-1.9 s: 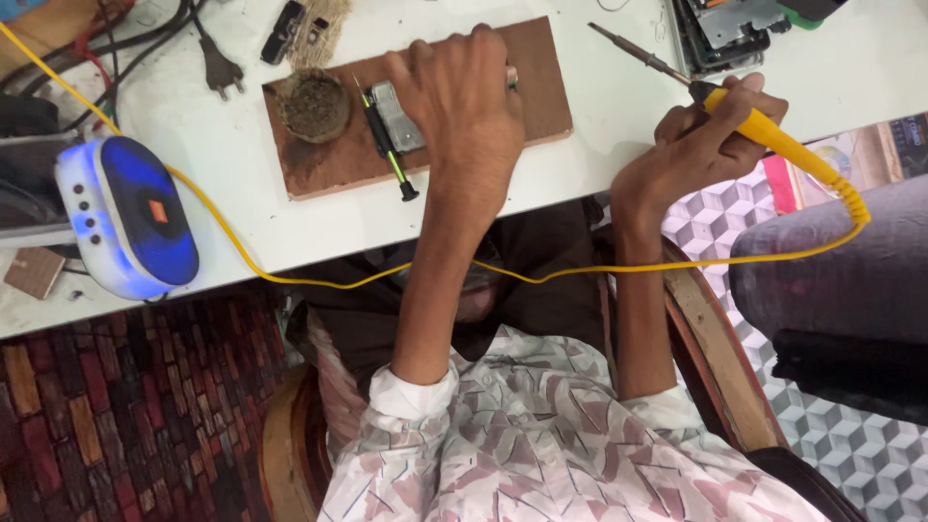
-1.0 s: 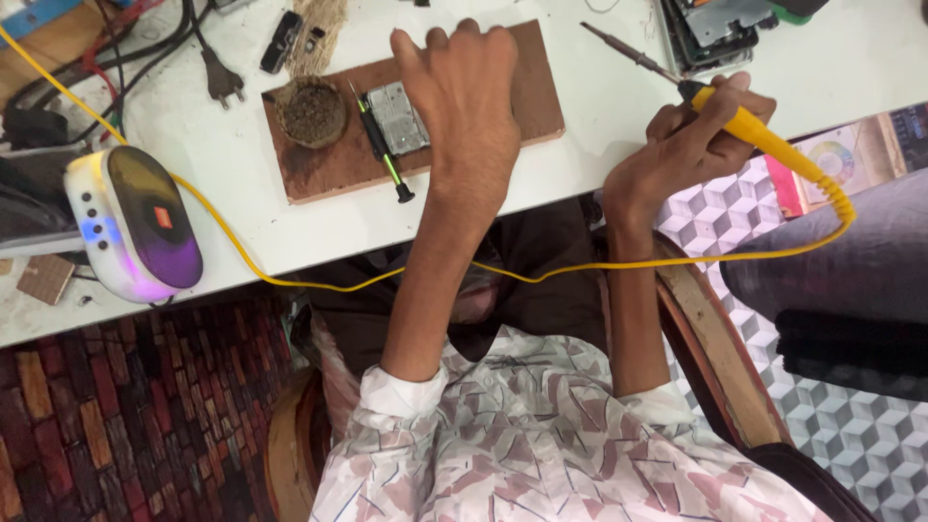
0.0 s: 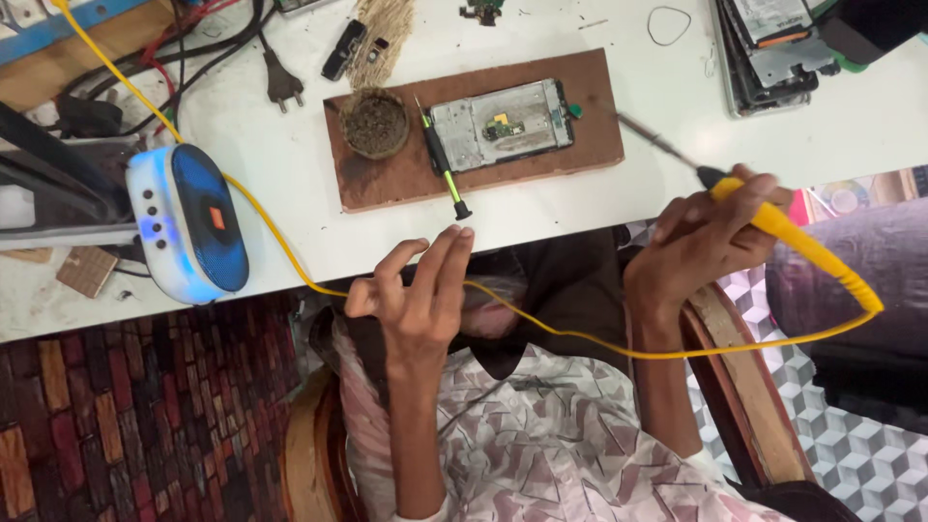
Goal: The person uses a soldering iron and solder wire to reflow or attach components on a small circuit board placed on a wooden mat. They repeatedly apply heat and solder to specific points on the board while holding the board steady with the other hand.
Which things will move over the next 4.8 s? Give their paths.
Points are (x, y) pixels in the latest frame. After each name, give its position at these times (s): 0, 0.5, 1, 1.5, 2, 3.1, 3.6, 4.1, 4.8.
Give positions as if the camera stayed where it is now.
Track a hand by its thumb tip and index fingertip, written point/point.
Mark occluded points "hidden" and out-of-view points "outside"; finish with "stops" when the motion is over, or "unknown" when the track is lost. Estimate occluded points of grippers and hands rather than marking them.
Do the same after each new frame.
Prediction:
yellow soldering iron: (760, 213) (740, 220) (592, 147) (534, 159) (559, 156) (763, 145) (714, 180) (721, 175) (704, 178)
green and black precision screwdriver: (441, 161) (441, 161) (441, 161) (441, 161) (441, 161) (432, 172) (474, 119) (496, 114) (496, 106)
left hand: (460, 241)/(461, 231) (484, 253)/(446, 219) (483, 227)/(496, 200) (470, 231)/(488, 203) (473, 230)/(490, 202) (417, 172)/(415, 150) (451, 117)/(458, 79) (484, 108)/(500, 81) (495, 96)/(498, 65)
right hand: (774, 190)/(735, 180) (750, 192)/(702, 191) (552, 131)/(572, 126) (485, 150)/(509, 135) (521, 144)/(536, 135) (752, 131)/(731, 97) (712, 159)/(680, 143) (718, 150)/(673, 145) (710, 141)/(670, 168)

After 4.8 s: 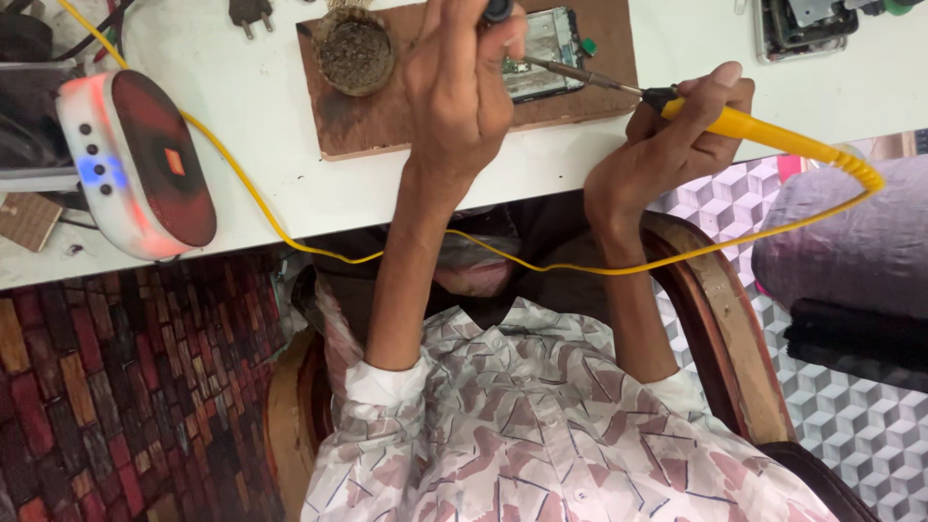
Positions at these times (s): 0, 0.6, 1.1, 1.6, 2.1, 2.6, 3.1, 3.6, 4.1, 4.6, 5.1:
yellow soldering iron: (725, 120) (724, 107) (718, 113) (720, 114) (716, 114) (709, 111) (716, 109) (723, 89) (664, 3) (566, 17) (818, 78)
green and black precision screwdriver: (500, 17) (495, 33) (487, 29) (483, 30) (490, 30) (492, 24) (498, 19) (499, 24) (509, 23) (502, 19) (489, 21)
left hand: (498, 10)/outside (486, 30)/outside (492, 21)/outside (485, 27)/outside (492, 30)/outside (491, 25)/outside (495, 31)/outside (494, 35)/outside (499, 34)/outside (499, 31)/outside (488, 26)/outside
right hand: (737, 76)/(687, 110) (727, 64)/(678, 99) (722, 67)/(677, 100) (721, 67)/(677, 101) (719, 67)/(675, 103) (711, 64)/(671, 104) (715, 66)/(674, 103) (709, 33)/(671, 76) outside outside (810, 44)/(757, 46)

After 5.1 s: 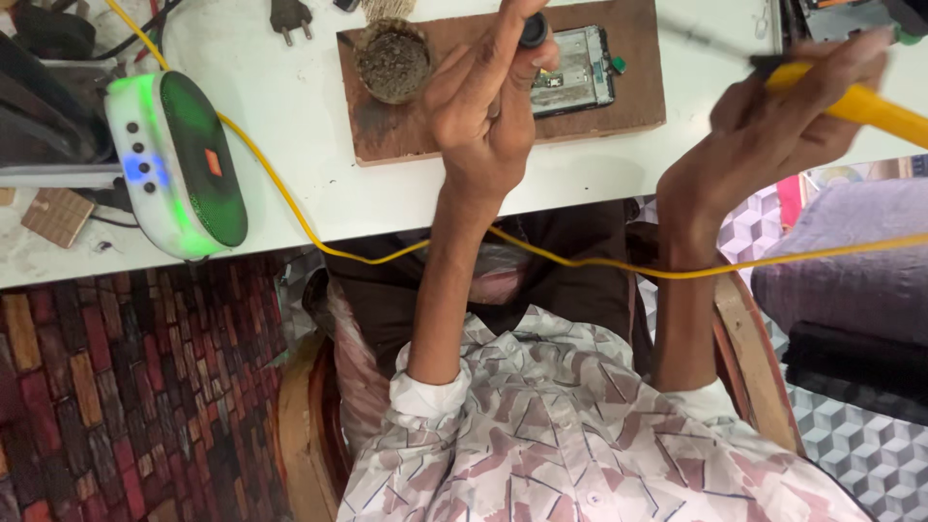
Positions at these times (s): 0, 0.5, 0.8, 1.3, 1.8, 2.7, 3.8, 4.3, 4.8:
yellow soldering iron: (848, 100) (758, 111) (749, 120) (748, 122) (738, 140) (692, 21) (785, 65) (768, 125) (744, 123)
green and black precision screwdriver: (532, 35) (533, 41) (533, 39) (530, 38) (533, 37) (531, 39) (516, 31) (502, 27) (521, 32)
small green circuit board with yellow tab: (548, 80) (545, 77) (548, 76) (547, 75) (547, 75) (544, 81) (528, 68) (526, 66) (537, 67)
left hand: (536, 41)/outside (535, 48)/outside (534, 42)/outside (531, 48)/outside (533, 49)/outside (535, 47)/outside (522, 44)/outside (512, 35)/outside (525, 29)/outside
right hand: (844, 68)/(786, 68) (776, 77)/(715, 100) (768, 79)/(711, 107) (764, 81)/(709, 108) (748, 94)/(695, 118) (650, 34)/(683, 35) (753, 53)/(734, 31) (761, 112)/(725, 93) (736, 104)/(704, 95)

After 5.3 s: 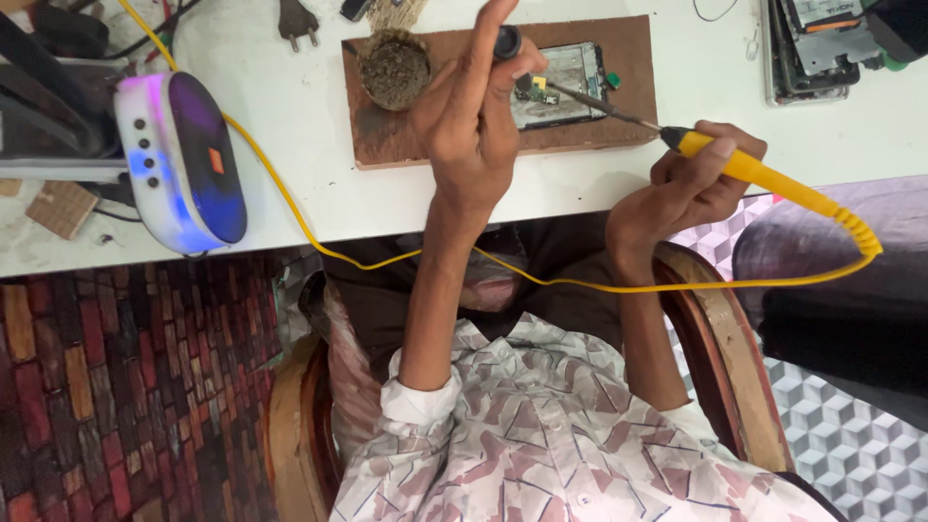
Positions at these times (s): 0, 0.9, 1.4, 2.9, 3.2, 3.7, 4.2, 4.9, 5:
yellow soldering iron: (732, 161) (735, 156) (737, 160) (756, 161) (760, 164) (772, 148) (767, 145) stops
green and black precision screwdriver: (508, 48) (532, 65) (516, 51) (495, 68) (510, 71) (489, 78) (478, 85) (503, 77) (507, 78)
left hand: (504, 56)/outside (534, 70)/(531, 28) (512, 45)/outside (490, 65)/(484, 18) (504, 64)/(503, 15) (471, 77)/(467, 27) (464, 91)/(456, 40) (494, 66)/(502, 27) (498, 65)/(508, 26)
right hand: (731, 143)/(700, 136) (738, 138)/(700, 135) (737, 138)/(700, 139) (763, 147)/(719, 136) (769, 147)/(723, 135) (774, 133)/(728, 136) (782, 127)/(730, 130) (779, 128)/(729, 122) (779, 126)/(727, 122)

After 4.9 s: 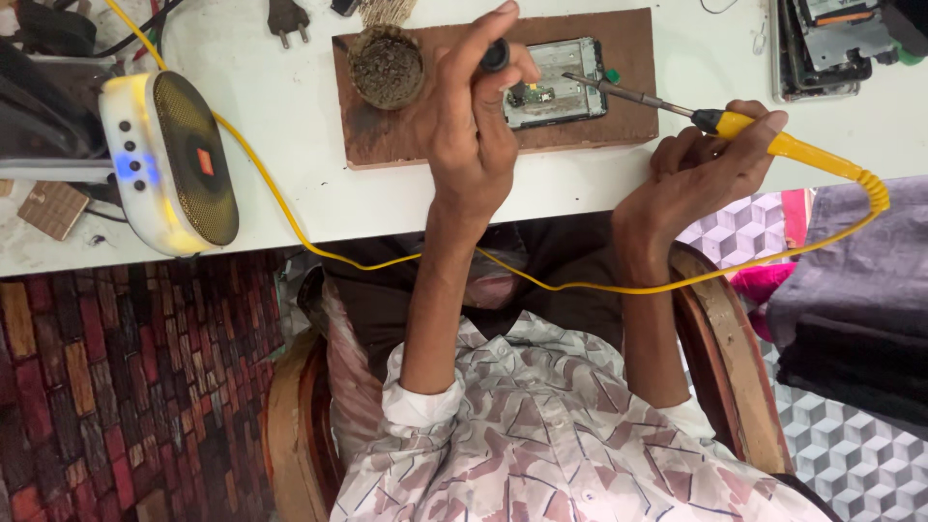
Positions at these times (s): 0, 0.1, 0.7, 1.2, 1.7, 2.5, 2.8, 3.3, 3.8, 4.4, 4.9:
yellow soldering iron: (768, 139) (769, 138) (756, 152) (735, 158) (688, 169) (541, 130) (529, 123) (614, 125) (782, 139) (767, 135) (768, 137)
green and black precision screwdriver: (503, 68) (506, 69) (474, 68) (464, 65) (449, 323) (362, 381) (350, 371) (338, 368) (429, 143) (525, 61) (509, 82)
left hand: (493, 57)/(502, 16) (498, 56)/(508, 15) (456, 57)/(452, 2) (446, 63)/(445, 14) (468, 358)/(455, 376) (359, 424)/(336, 445) (352, 418)/(334, 428) (315, 412)/(279, 406) (412, 141)/(400, 106) (518, 50)/(528, 3) (507, 74)/(515, 33)
right hand: (787, 121)/(735, 116) (787, 119)/(734, 116) (787, 129)/(725, 135) (752, 128)/(703, 138) (675, 156)/(656, 139) (491, 116)/(504, 99) (484, 113)/(496, 97) (601, 116)/(580, 94) (805, 116)/(753, 121) (784, 114)/(733, 118) (790, 116)/(738, 117)

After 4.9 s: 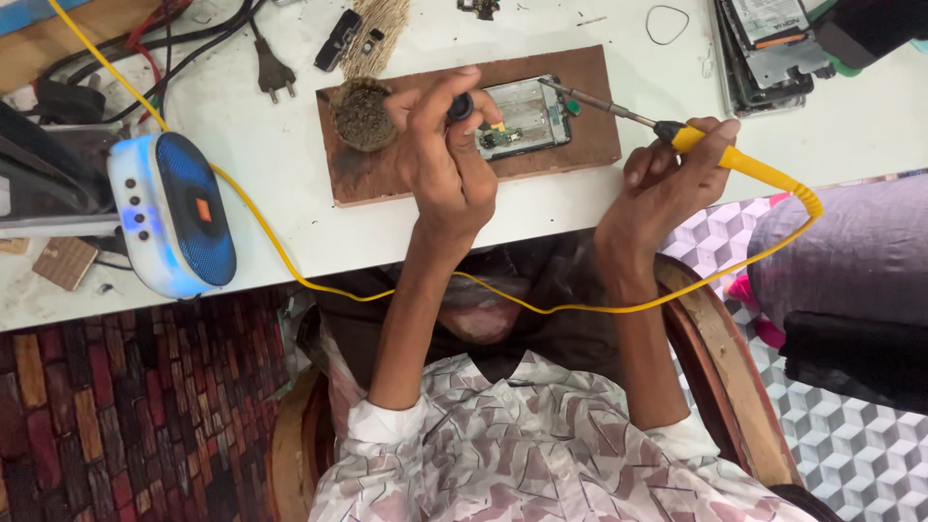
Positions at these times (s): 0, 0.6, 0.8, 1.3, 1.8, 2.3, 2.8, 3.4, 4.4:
yellow soldering iron: (722, 154) (723, 154) (723, 153) (703, 159) (701, 156) (696, 155) (691, 153) stops
green and black precision screwdriver: (467, 117) (477, 120) (477, 119) (473, 120) (462, 125) (473, 117) (481, 109) (507, 120) (473, 109)
left hand: (465, 111)/(469, 74) (475, 115)/(488, 79) (472, 119)/(487, 83) (469, 114)/(479, 80) (455, 120)/(461, 81) (471, 109)/(477, 77) (480, 105)/(479, 71) (491, 110)/(496, 83) (471, 108)/(470, 58)
right hand: (738, 134)/(693, 136) (736, 136)/(685, 138) (737, 137)/(689, 135) (707, 129)/(671, 149) (714, 125)/(671, 147) (704, 125)/(662, 146) (699, 123)/(659, 147) stops

